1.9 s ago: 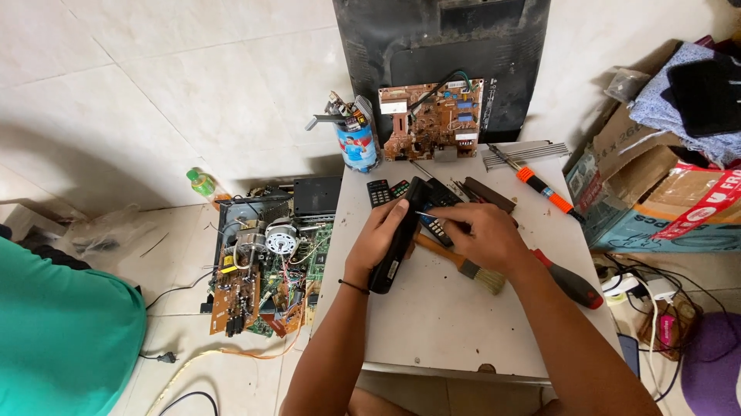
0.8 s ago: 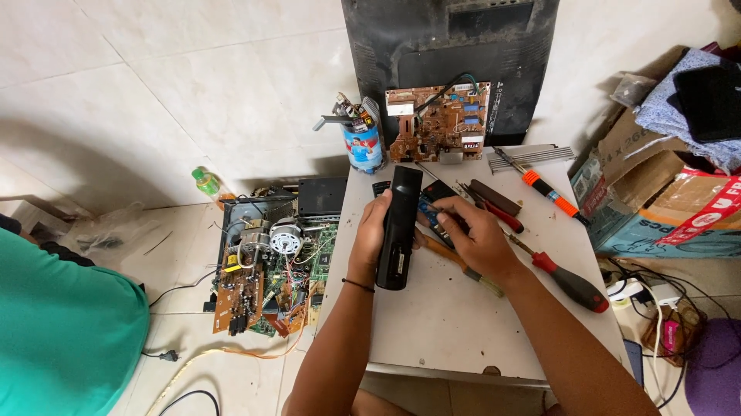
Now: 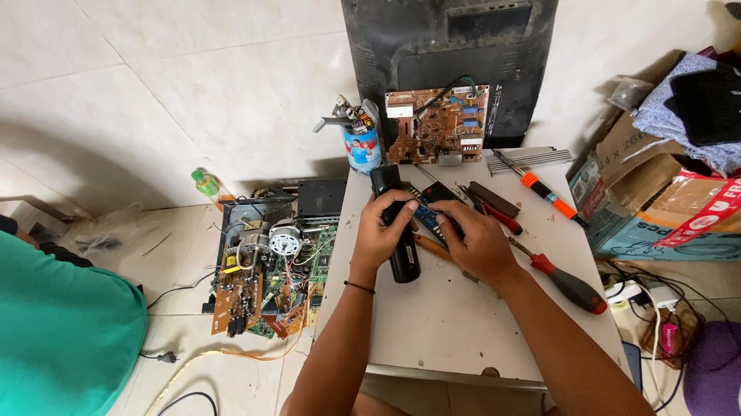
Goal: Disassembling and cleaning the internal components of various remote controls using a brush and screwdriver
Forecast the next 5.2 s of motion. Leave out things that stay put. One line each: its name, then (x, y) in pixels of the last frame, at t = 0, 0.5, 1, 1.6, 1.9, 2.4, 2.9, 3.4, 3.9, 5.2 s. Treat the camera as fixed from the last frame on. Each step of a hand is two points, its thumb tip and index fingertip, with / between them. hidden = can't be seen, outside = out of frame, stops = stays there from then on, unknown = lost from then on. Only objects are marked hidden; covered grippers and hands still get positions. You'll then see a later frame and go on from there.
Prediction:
long black remote control: (396, 224) (397, 225) (404, 233) (408, 235) (408, 234) (413, 229) (411, 228) (408, 228) stops
thin metal pry tool: (424, 203) (426, 204) (429, 213) (429, 213) (440, 211) (451, 209) (453, 212) (455, 213) (462, 203) (458, 214)
left hand: (414, 203)/(419, 200) (418, 206)/(422, 205) (424, 212)/(430, 213) (423, 211)/(432, 208) (396, 193)/(392, 158) (395, 194)/(433, 196) (391, 189)/(424, 215) (388, 190)/(418, 212) (383, 188)/(417, 214) (383, 193)/(406, 221)
right hand: (441, 217)/(431, 208) (439, 216)/(437, 208) (436, 215)/(432, 212) (438, 217)/(435, 213) (440, 216)/(438, 211) (444, 215)/(443, 206) (440, 216)/(441, 207) (438, 216)/(438, 212) (445, 213)/(441, 207) (436, 233)/(430, 225)

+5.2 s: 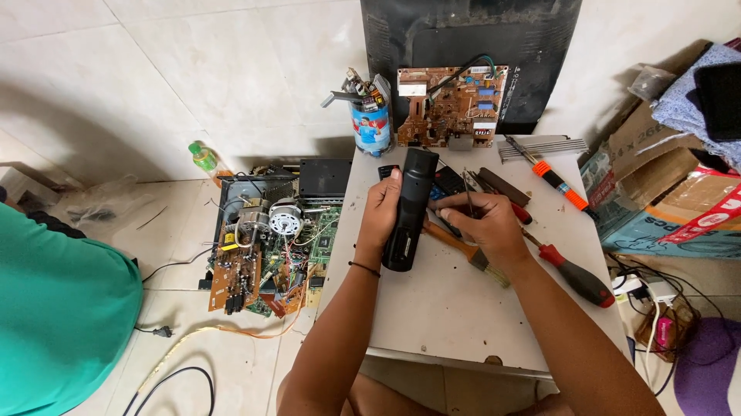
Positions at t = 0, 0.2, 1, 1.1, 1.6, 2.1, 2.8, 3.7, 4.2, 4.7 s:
thin metal pry tool: (468, 198) (463, 200) (434, 198) (427, 199) (431, 193) (430, 196) (428, 192) (425, 189) (430, 189) (424, 192)
left hand: (392, 172)/(414, 202) (394, 168)/(417, 203) (384, 167)/(416, 194) (394, 169)/(415, 189) (400, 170)/(423, 203) (404, 170)/(426, 204) (396, 186)/(401, 175) (388, 185)/(412, 184) (388, 186)/(412, 185) (381, 185)/(408, 186)
right hand: (443, 216)/(438, 207) (441, 218)/(438, 210) (446, 205)/(428, 190) (445, 209)/(426, 195) (445, 210)/(426, 191) (446, 211)/(425, 194) (443, 213)/(421, 187) (438, 212)/(418, 183) (443, 213)/(423, 185) (439, 215)/(417, 188)

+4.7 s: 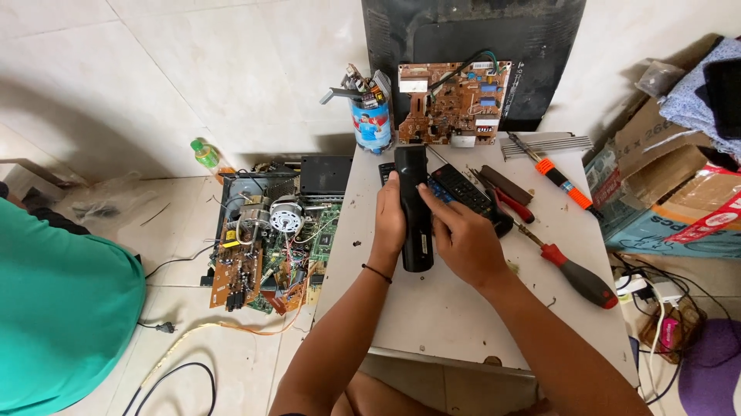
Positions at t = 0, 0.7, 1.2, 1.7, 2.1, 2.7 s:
long black remote control: (416, 208) (401, 198) (389, 195) (390, 195) (385, 199) (385, 198)
thin metal pry tool: (424, 190) (420, 200) (411, 223) (411, 227) (407, 230) (409, 239)
left hand: (382, 181)/(408, 183) (374, 164)/(411, 182) (365, 163)/(401, 182) (381, 160)/(399, 165) (367, 163)/(389, 170) (367, 163)/(390, 176)
right hand: (440, 213)/(417, 186) (440, 223)/(412, 202) (425, 235)/(408, 222) (424, 237)/(408, 228) (422, 242)/(408, 234) (424, 248)/(407, 238)

